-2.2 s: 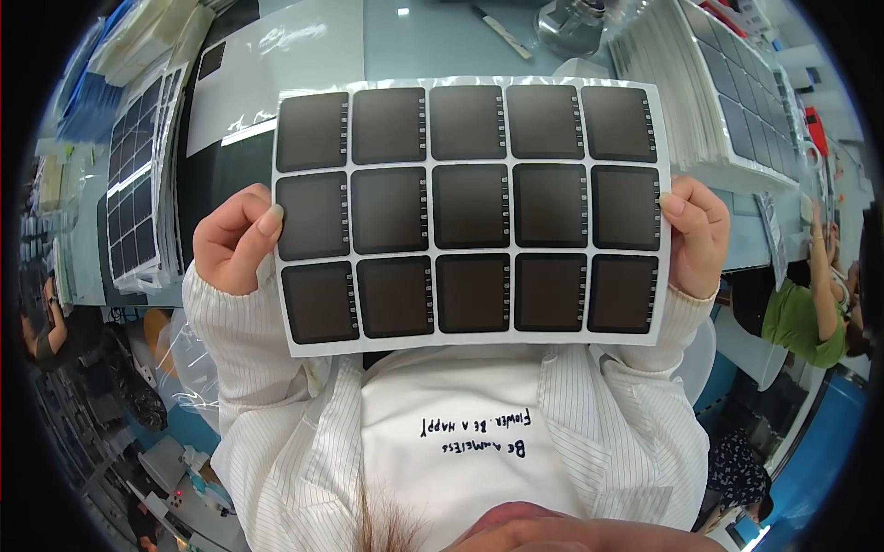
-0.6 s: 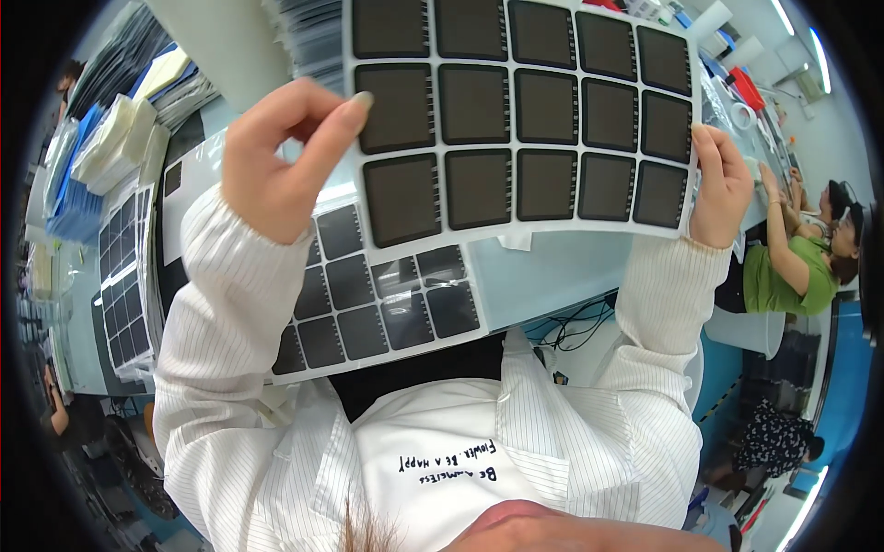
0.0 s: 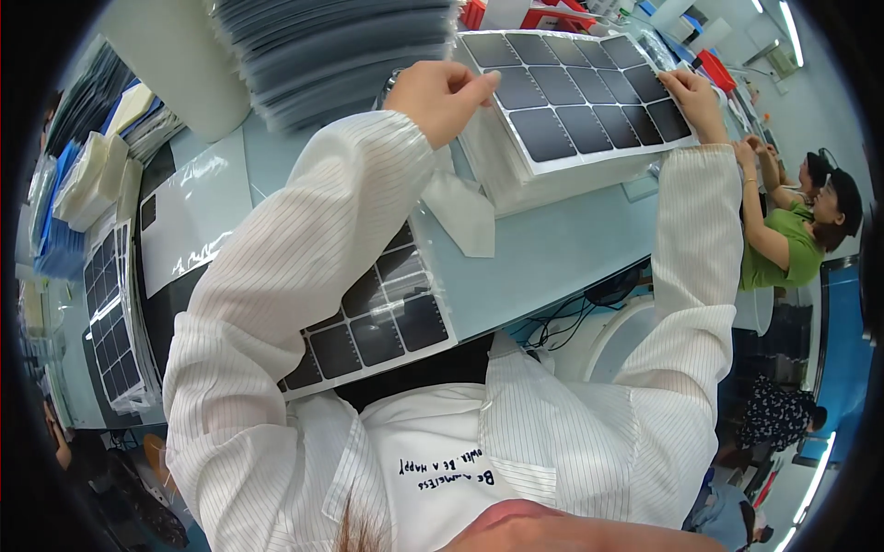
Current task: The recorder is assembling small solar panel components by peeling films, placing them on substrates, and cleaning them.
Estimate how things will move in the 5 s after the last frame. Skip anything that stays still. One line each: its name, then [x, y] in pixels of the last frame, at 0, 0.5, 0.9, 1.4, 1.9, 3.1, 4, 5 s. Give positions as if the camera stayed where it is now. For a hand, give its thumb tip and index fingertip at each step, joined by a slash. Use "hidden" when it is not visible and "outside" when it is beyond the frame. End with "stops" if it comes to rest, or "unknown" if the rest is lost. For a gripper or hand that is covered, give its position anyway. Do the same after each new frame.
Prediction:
white sheet of dark square panels: [345, 310] [345, 310] [345, 310] [345, 310] [345, 310] [345, 316] [341, 292] [324, 311]
clear protective film: [345, 310] [345, 310] [345, 310] [345, 310] [345, 310] [349, 310] [231, 476] [186, 463]
left hand: [493, 83]/[476, 105] [397, 224]/[386, 187] [397, 236]/[389, 192] [399, 227]/[394, 192] [401, 227]/[397, 195] [376, 265]/[369, 255] [193, 523]/[196, 526] [229, 346]/[225, 354]
right hand: [662, 74]/[662, 82] [657, 74]/[655, 82] [655, 74]/[653, 81] [667, 75]/[669, 82] [471, 249]/[472, 233] [409, 194]/[413, 200] [427, 183]/[429, 187] [429, 258]/[434, 262]

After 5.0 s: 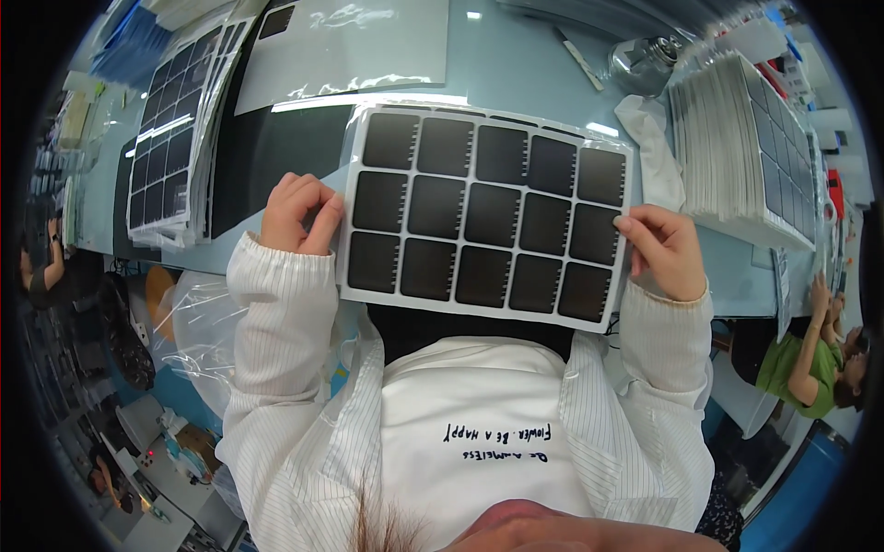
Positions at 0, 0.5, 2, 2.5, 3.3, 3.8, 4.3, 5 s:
white sheet of dark square panels: [492, 215] [485, 224] [490, 241] [505, 225] [568, 230] [569, 191] [616, 164] [716, 145]
left hand: [337, 205]/[326, 213] [334, 223]/[319, 237] [297, 225]/[285, 246] [304, 203]/[300, 227] [368, 204]/[361, 229] [339, 209]/[327, 216] [330, 161]/[320, 171] [538, 49]/[510, 63]
right hand: [623, 221]/[618, 225] [628, 225]/[626, 241] [671, 229]/[661, 251] [687, 213]/[677, 228] [720, 221]/[708, 236] [738, 235]/[727, 240] [780, 246]/[770, 242] [817, 245]/[808, 238]

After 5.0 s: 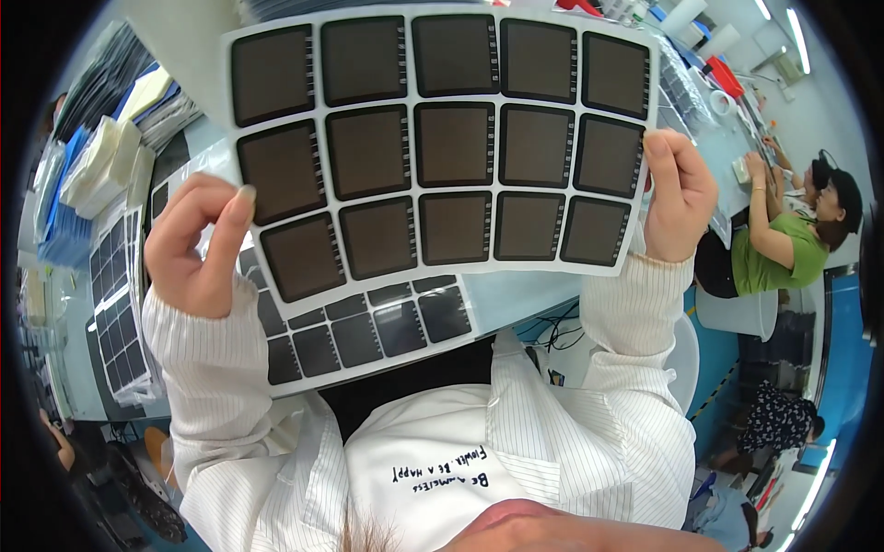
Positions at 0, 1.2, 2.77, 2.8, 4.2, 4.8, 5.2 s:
white sheet of dark square panels: [454, 144] [603, 82] [593, 84] stops
white sheet of dark square panels: [352, 306] [352, 306] [352, 306] [352, 306] [338, 294] stops
clear protective film: [352, 306] [352, 306] [375, 276] [376, 276] [190, 495] [228, 469] [190, 454]
left hand: [244, 201]/[239, 218] [439, 215]/[432, 180] [416, 210]/[414, 200] [417, 208]/[414, 200] [150, 531]/[164, 547] [167, 478]/[168, 483] [208, 360]/[207, 360]
right hand: [653, 139]/[640, 142] [664, 64]/[666, 68] [440, 191]/[439, 191] [444, 179]/[442, 182] [442, 180]/[448, 187] [444, 182]/[446, 188] [461, 241]/[461, 241]

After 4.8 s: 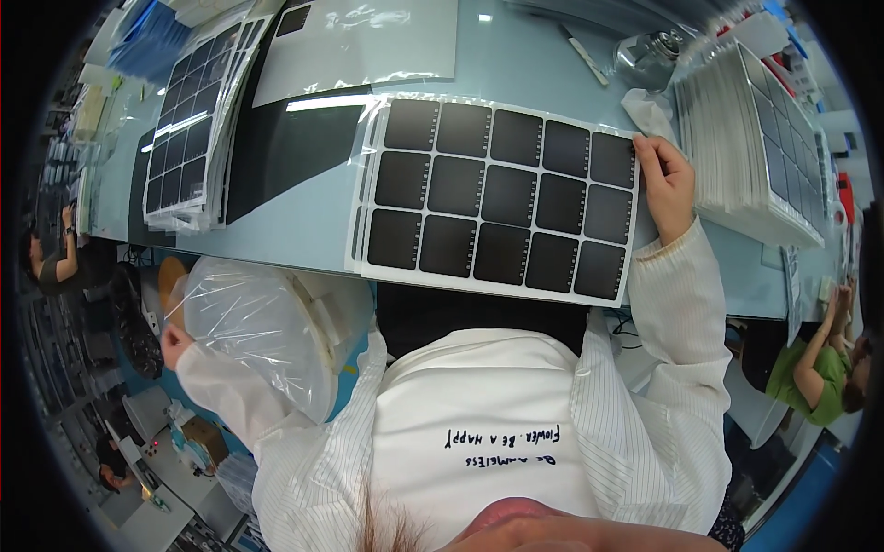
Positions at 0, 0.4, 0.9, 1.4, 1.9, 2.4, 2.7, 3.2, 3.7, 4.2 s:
white sheet of dark square panels: [508, 196] [509, 194] [471, 197] [475, 211] [478, 242] [489, 257] [489, 253] [479, 247] [507, 230] [509, 229]
clear protective film: [242, 324] [223, 310] stops
left hand: [169, 316]/[168, 321] [293, 203]/[291, 203] [337, 175]/[329, 188] [325, 191]/[311, 208] [311, 206]/[300, 226] [319, 215]/[308, 236] [320, 209]/[311, 233] [309, 207]/[300, 231] [367, 210]/[353, 221] [370, 209]/[353, 221]
right hand: [641, 144]/[636, 150] [639, 207]/[634, 206] [609, 213]/[611, 219] [618, 224]/[621, 244] [648, 258]/[652, 276] [666, 272]/[666, 291] [667, 268]/[663, 288] [663, 265]/[660, 280] [634, 231]/[638, 220] [647, 222]/[642, 217]

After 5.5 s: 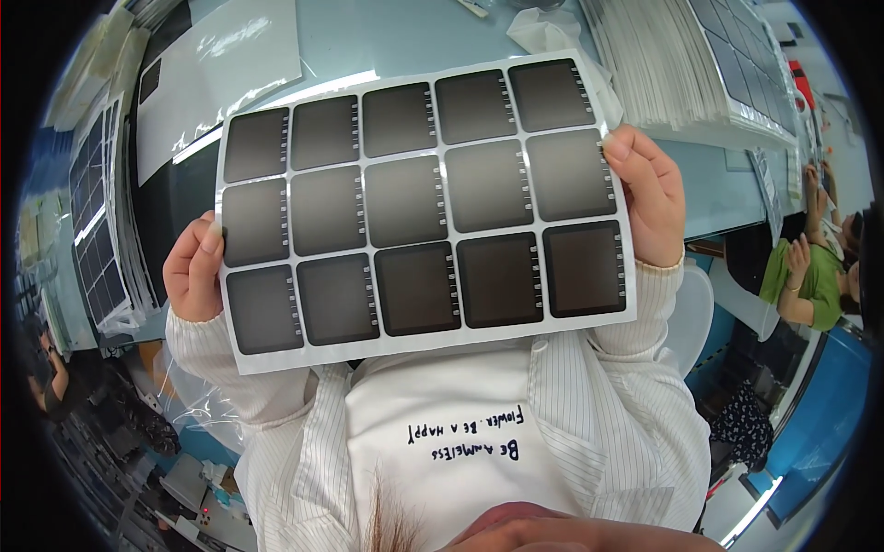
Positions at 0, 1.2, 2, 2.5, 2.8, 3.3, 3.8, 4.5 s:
white sheet of dark square panels: [406, 200] [417, 118] [408, 67] [399, 1] outside [736, 68] [791, 77] [741, 43]
left hand: [215, 231]/[223, 253] [193, 231]/[188, 249] [132, 238]/[133, 249] [67, 263]/[72, 253] [68, 226]/[75, 230] outside outside [659, 15]/[615, 11]
right hand: [611, 145]/[604, 163] [677, 134]/[668, 142] [741, 127]/[728, 124] [807, 127]/[793, 121] [819, 146]/[811, 132] [816, 168]/[808, 152] [824, 102]/[813, 96] [787, 59]/[782, 61]

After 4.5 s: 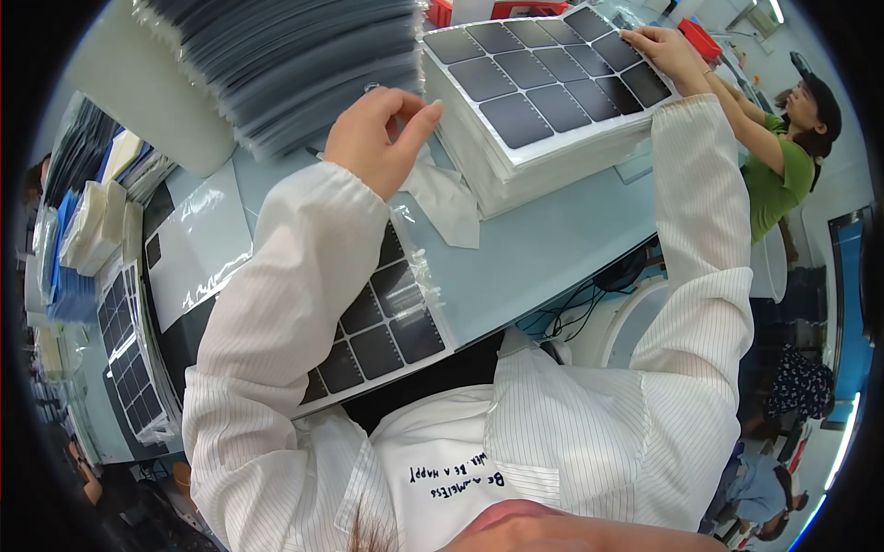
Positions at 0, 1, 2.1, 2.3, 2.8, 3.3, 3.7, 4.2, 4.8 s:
white sheet of dark square panels: [352, 310] [352, 310] [352, 310] [352, 310] [352, 310] [360, 311] [355, 316] [368, 287] [365, 299]
clear protective film: [352, 310] [352, 310] [352, 310] [352, 310] [377, 303] [361, 302] [270, 399] [236, 521] [236, 487]
left hand: [441, 116]/[423, 128] [480, 147]/[451, 74] [382, 276]/[358, 220] [386, 271]/[362, 217] [366, 245]/[365, 237] [339, 306]/[334, 310] [222, 469]/[223, 471] outside [184, 460]/[186, 457]
right hand: [624, 33]/[625, 39] [663, 74]/[648, 75] [406, 213]/[391, 192] [407, 206]/[391, 184] [398, 186]/[398, 187] [385, 201]/[391, 210] [388, 202]/[395, 209] [401, 189]/[403, 193] [405, 192]/[403, 193]

